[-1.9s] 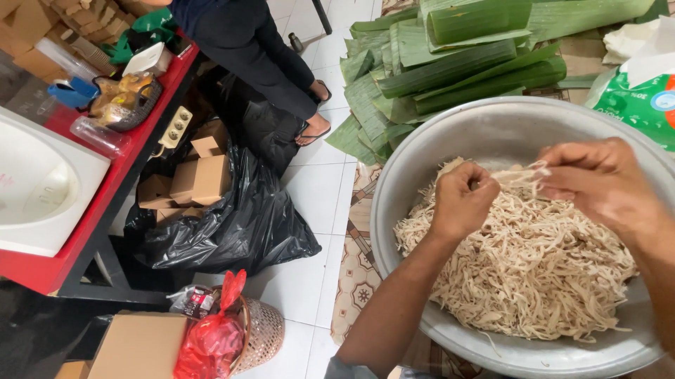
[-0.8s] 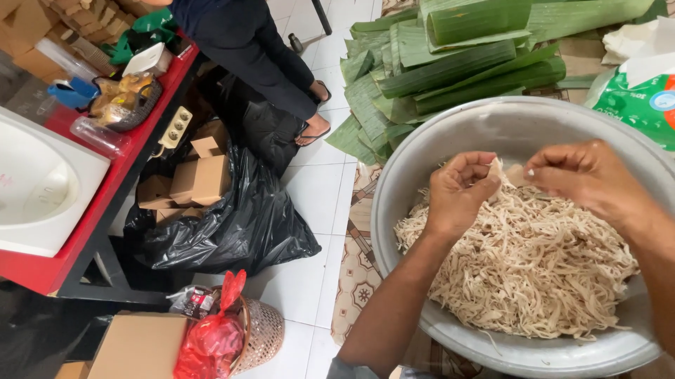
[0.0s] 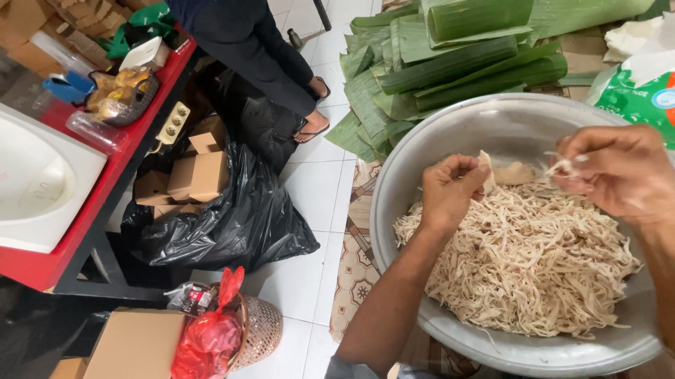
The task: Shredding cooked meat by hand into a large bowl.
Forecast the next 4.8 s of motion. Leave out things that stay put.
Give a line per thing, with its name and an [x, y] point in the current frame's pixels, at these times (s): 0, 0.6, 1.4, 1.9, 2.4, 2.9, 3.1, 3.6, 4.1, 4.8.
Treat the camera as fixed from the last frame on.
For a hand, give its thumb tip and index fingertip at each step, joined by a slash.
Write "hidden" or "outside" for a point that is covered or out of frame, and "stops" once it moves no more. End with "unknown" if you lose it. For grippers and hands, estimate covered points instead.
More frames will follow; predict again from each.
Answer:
small pale piece of cooked chicken: [486, 171] [474, 168] [487, 172] [509, 177] [464, 178] [506, 176] [502, 176] [500, 174] [494, 177] [496, 185]
left hand: [485, 172]/[485, 170] [474, 168]/[475, 168] [483, 172]/[484, 176] [500, 179]/[498, 185] [453, 171]/[457, 171] [507, 186]/[506, 190] [502, 187]/[500, 192] [497, 181]/[500, 182] [493, 183]/[495, 187] [496, 189]/[496, 196]
right hand: [578, 163]/[571, 162] [568, 165]/[558, 162] [578, 161]/[568, 165] [527, 178]/[516, 186] [568, 168]/[555, 164] [520, 186]/[514, 190] [520, 182]/[511, 187] [533, 189]/[518, 183] [590, 181]/[576, 186] [581, 188]/[571, 188]

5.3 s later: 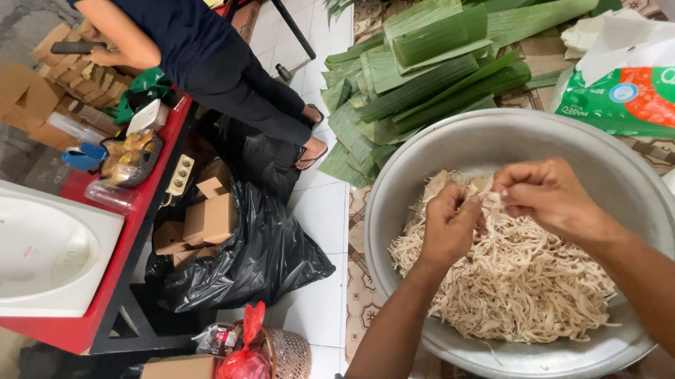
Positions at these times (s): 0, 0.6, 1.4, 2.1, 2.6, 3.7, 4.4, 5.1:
small pale piece of cooked chicken: [487, 197] [482, 193] [488, 190] [490, 192] [450, 202] [488, 201] [487, 199] [493, 192]
left hand: [478, 202]/[476, 207] [481, 199]/[481, 204] [482, 206]/[481, 210] [487, 212]/[486, 213] [453, 206]/[457, 212] [485, 207]/[485, 207] [485, 206]/[486, 203] [461, 203]/[462, 210]
right hand: [502, 196]/[494, 195] [496, 206]/[493, 214] [499, 204]/[496, 213] [515, 190]/[504, 184] [522, 197]/[525, 206] [497, 209]/[490, 210] [499, 207]/[492, 210] [526, 188]/[513, 182]

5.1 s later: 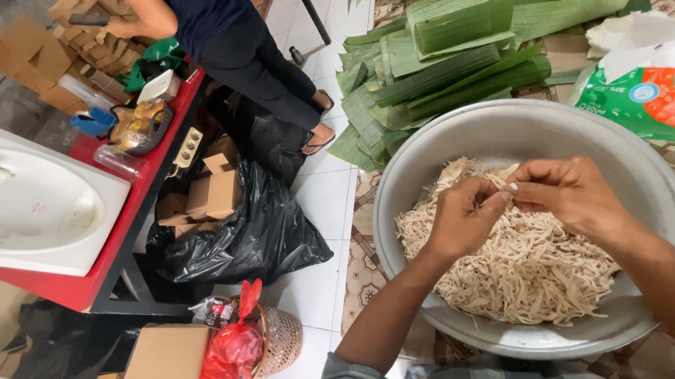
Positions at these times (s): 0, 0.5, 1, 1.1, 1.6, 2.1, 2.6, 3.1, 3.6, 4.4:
large pale chunk of cooked chicken: [452, 172] [452, 172] [452, 172] [452, 172] [446, 193] [468, 193] [487, 176] [486, 184] [510, 186] [504, 178]
left hand: [473, 199]/[474, 206] [459, 196]/[457, 204] [438, 244]/[439, 239] [435, 232]/[440, 220] [419, 227]/[415, 209] [472, 206]/[466, 188] [490, 198]/[492, 184] [489, 201]/[483, 203] [493, 209]/[497, 205] [489, 191]/[493, 185]
right hand: [540, 188]/[527, 181] [557, 183]/[538, 176] [544, 207]/[520, 193] [509, 196]/[491, 186] [466, 195]/[468, 197] [500, 213]/[485, 204] [512, 199]/[493, 173] [515, 216]/[497, 184] [547, 186]/[529, 170] [528, 194]/[516, 168]

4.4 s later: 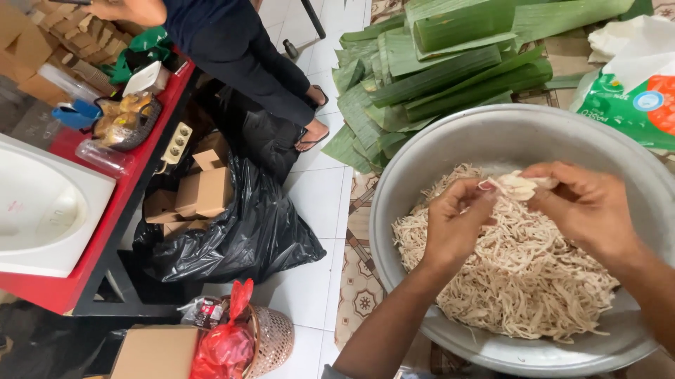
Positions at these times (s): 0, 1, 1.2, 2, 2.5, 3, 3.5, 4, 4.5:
large pale chunk of cooked chicken: [514, 186] [483, 201] [482, 203] [474, 205] [497, 207] [501, 211] [494, 208] [491, 204] [489, 201]
left hand: [493, 197]/[497, 190] [477, 201]/[479, 194] [477, 202]/[480, 194] [475, 205]/[477, 195] [508, 221]/[507, 203] [501, 220]/[498, 206] [507, 220]/[500, 208] [507, 215]/[496, 200] [501, 204]/[497, 195]
right hand: [533, 199]/[521, 173] [559, 214]/[548, 212] [575, 207]/[561, 207] [567, 208]/[554, 199] [523, 218]/[515, 216] [546, 214]/[536, 209] [519, 218]/[512, 219] [531, 220]/[522, 216] [540, 212]/[530, 210]

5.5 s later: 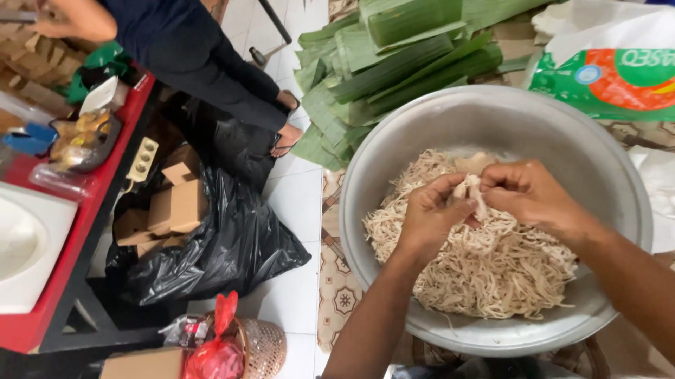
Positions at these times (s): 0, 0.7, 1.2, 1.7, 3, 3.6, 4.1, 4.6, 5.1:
large pale chunk of cooked chicken: [470, 191] [454, 182] [458, 186] [461, 185] [467, 188] [464, 189] [451, 181] [468, 180] [463, 178]
left hand: [473, 207]/[473, 178] [459, 196]/[453, 178] [462, 197]/[456, 180] [464, 200]/[458, 179] [469, 202]/[465, 179] [467, 204]/[463, 182] [460, 191]/[456, 170] [458, 185]/[459, 179] [464, 196]/[464, 184]
right hand: [488, 198]/[490, 207] [502, 198]/[483, 184] [504, 191]/[492, 181] [483, 201]/[479, 203] [487, 201]/[485, 206] [486, 202]/[485, 208] [504, 184]/[495, 181] [482, 190]/[475, 178] [480, 193]/[470, 184]

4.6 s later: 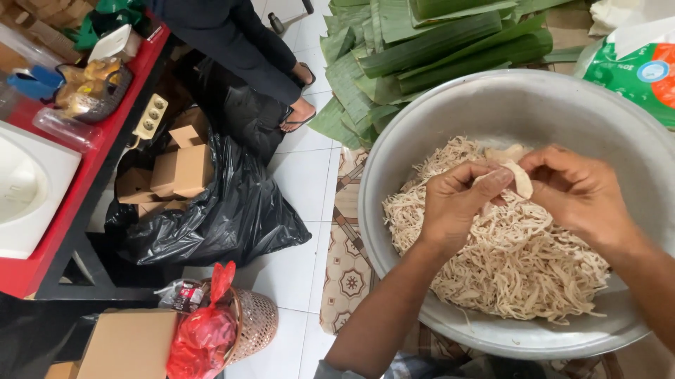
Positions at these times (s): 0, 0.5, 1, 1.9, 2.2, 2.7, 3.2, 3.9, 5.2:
large pale chunk of cooked chicken: [510, 177] [503, 174] [502, 179] [501, 173] [507, 176] [507, 182] [506, 181] [512, 177] [497, 172]
left hand: [501, 182]/[502, 175] [502, 194]/[504, 181] [505, 190]/[504, 185] [499, 185]/[502, 181] [504, 190]/[507, 187] [501, 189]/[508, 191] [498, 188]/[503, 185] [504, 192]/[508, 184] [493, 178]/[494, 182]
right hand: [523, 190]/[517, 176] [520, 192]/[511, 182] [525, 189]/[518, 189] [551, 183]/[542, 179] [521, 193]/[516, 196] [538, 189]/[528, 176] [530, 194]/[520, 177] [524, 193]/[523, 200] [567, 168]/[555, 167]

